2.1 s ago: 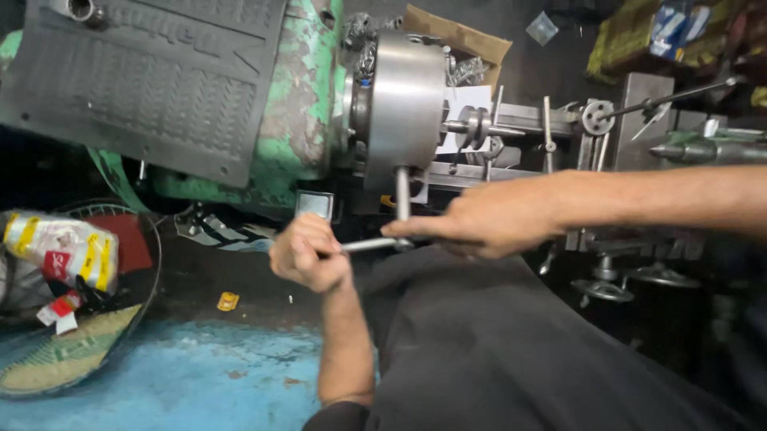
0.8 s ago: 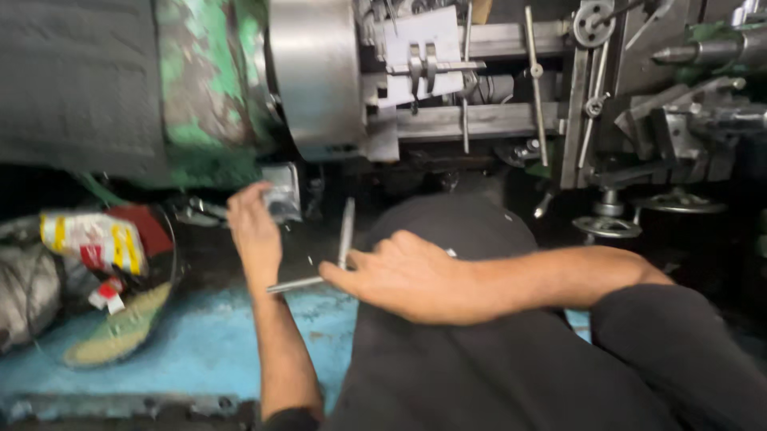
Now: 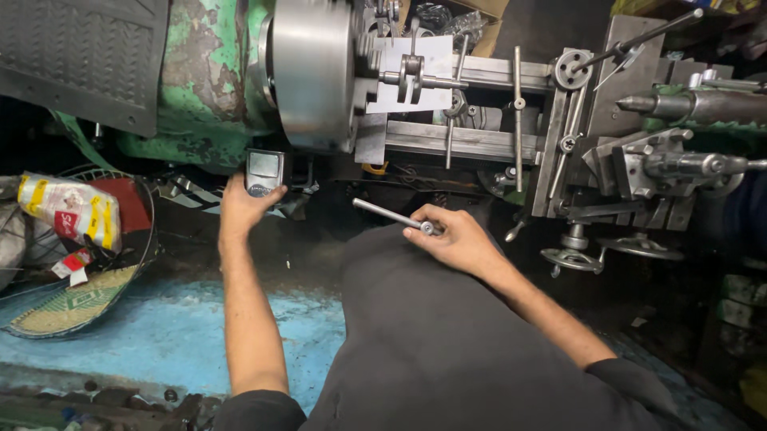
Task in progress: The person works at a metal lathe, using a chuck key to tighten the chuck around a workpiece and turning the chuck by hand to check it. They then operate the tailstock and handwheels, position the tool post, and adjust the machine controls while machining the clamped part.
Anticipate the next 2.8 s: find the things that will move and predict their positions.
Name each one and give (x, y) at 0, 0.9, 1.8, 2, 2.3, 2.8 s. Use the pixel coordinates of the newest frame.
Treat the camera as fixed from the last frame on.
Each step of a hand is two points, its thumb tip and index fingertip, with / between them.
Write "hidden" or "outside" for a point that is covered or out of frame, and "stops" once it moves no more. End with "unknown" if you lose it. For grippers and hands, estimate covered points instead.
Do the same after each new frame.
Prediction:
T-handle chuck key: (413, 224) (415, 235) (437, 201) (439, 199) (431, 203) (443, 126)
round steel lathe chuck: (318, 72) (319, 59) (322, 54) (324, 52) (316, 58) (324, 56)
left hand: (283, 190)/(252, 172) (303, 117)/(286, 83) (309, 146)/(287, 125) (314, 157)/(296, 138) (302, 119)/(279, 88) (300, 139)/(300, 122)
right hand: (408, 235)/(414, 224) (412, 246)/(417, 233) (438, 213)/(447, 203) (439, 210)/(448, 199) (432, 214)/(439, 202) (450, 149)/(453, 132)

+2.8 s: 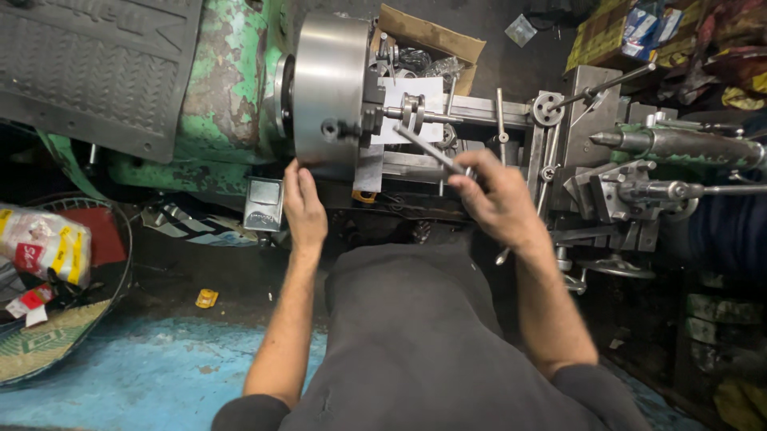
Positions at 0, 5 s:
T-handle chuck key: (443, 159) (329, 76)
round steel lathe chuck: (332, 93) (337, 113)
left hand: (304, 168)/(303, 153) (339, 54)/(317, 58)
right hand: (450, 179)/(452, 164) (673, 116)/(679, 120)

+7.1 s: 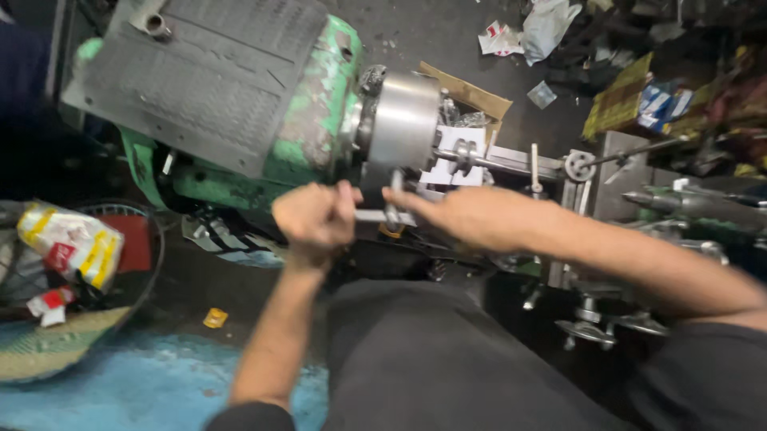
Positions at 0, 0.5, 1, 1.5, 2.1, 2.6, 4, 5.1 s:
T-handle chuck key: (389, 213) (391, 266) (389, 297) (373, 311) (435, 288) (424, 309) (445, 306) (470, 273)
round steel lathe chuck: (403, 122) (407, 133) (407, 133) (407, 133) (407, 133) (407, 133) (395, 141) (403, 132)
left hand: (350, 186)/(351, 198) (285, 248)/(310, 252) (361, 291)/(352, 310) (324, 204)/(333, 211) (318, 241)/(291, 213) (331, 241)/(304, 215) (407, 71)/(378, 50) (369, 189)/(358, 175)
right hand: (445, 235)/(389, 184) (460, 332)/(408, 293) (394, 336)/(386, 325) (381, 331)/(372, 310) (441, 301)/(435, 284) (430, 317)/(424, 303) (452, 315)/(444, 298) (478, 287)/(479, 270)

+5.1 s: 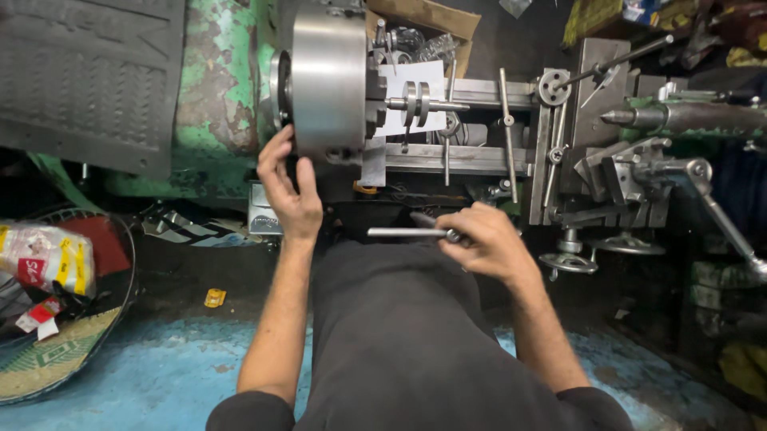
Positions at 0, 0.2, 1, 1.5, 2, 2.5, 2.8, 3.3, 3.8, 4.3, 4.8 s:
T-handle chuck key: (434, 231) (450, 202) (365, 25) (336, 106) (345, 55) (333, 69) (328, 177) (360, 191) (327, 182) (337, 210) (333, 198)
round steel lathe chuck: (331, 84) (334, 91) (332, 93) (318, 153) (318, 153) (319, 137) (329, 91) (327, 102) (344, 84) (333, 87) (333, 87)
small steel crankshaft: (416, 104) (417, 104) (407, 107) (398, 104) (388, 101) (377, 98) (411, 108) stops
left hand: (307, 159)/(289, 145) (315, 140)/(295, 121) (318, 167)/(294, 139) (353, 91)/(343, 46) (344, 69)/(335, 44) (350, 98)/(326, 67) (341, 226)/(332, 223) (280, 180)/(248, 159) (324, 163)/(317, 150) (204, 211)/(223, 176) (275, 221)/(304, 216)
right hand: (444, 243)/(442, 226) (457, 214)/(459, 199) (351, 50)/(373, 17) (334, 149)/(357, 51) (377, 107)/(380, 33) (374, 133)/(325, 64) (361, 234)/(329, 195) (402, 223)/(360, 202) (370, 203)/(325, 186) (357, 246)/(318, 217) (342, 283)/(324, 254)

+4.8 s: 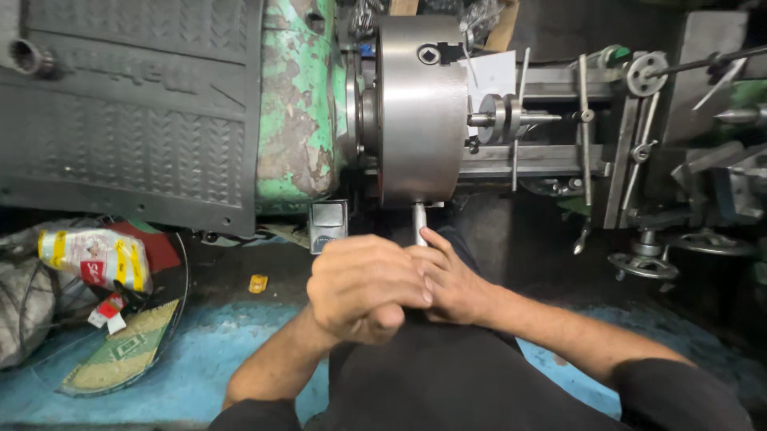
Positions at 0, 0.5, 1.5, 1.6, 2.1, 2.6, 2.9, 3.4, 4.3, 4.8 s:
T-handle chuck key: (419, 237) (416, 262) (403, 290) (419, 273) (466, 258) (453, 258) (420, 240) (372, 208) hidden hidden
surface gauge with steel rod: (518, 129) (518, 129) (518, 129) (518, 129) (518, 129) (518, 129) (518, 129) (530, 131) (549, 183) (497, 240)
left hand: (406, 319)/(419, 290) (415, 348)/(422, 333) (342, 234)/(313, 219) (329, 231)/(307, 221) (336, 229)/(296, 210) (454, 277)/(443, 237) (416, 242)/(408, 234) (364, 202)/(351, 187) (443, 240)/(437, 224) (488, 252)/(478, 237)
right hand: (416, 306)/(400, 282) (407, 306)/(405, 304) (424, 304)/(418, 300) (446, 287)/(436, 284) (499, 271)/(485, 266) (474, 265)/(456, 252) (456, 265)/(448, 254) (517, 213)/(517, 199) (549, 216)/(552, 222) (534, 206)/(543, 198)

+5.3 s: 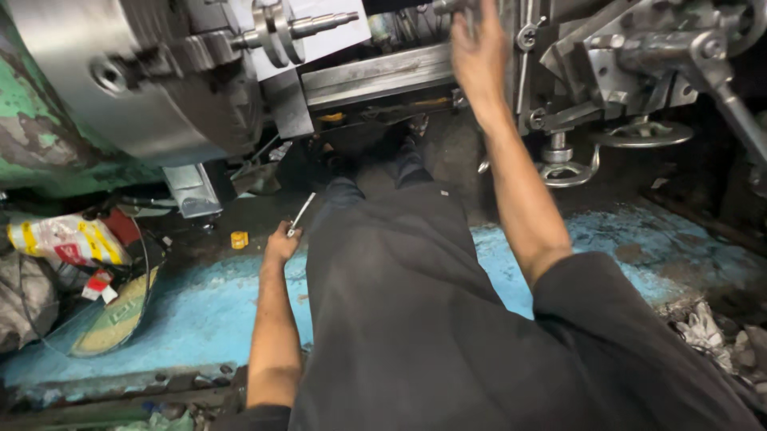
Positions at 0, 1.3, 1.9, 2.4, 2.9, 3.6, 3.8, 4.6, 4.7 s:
surface gauge with steel rod: (300, 218) (305, 157) hidden hidden hidden hidden hidden hidden hidden
steel lathe carriage: (545, 48) (545, 48) (545, 48) (545, 48) outside outside outside outside outside
left hand: (314, 213)/(300, 208) (321, 153)/(307, 136) (330, 122)/(324, 114) (313, 174)/(312, 168) (337, 175)/(328, 167) outside outside outside outside

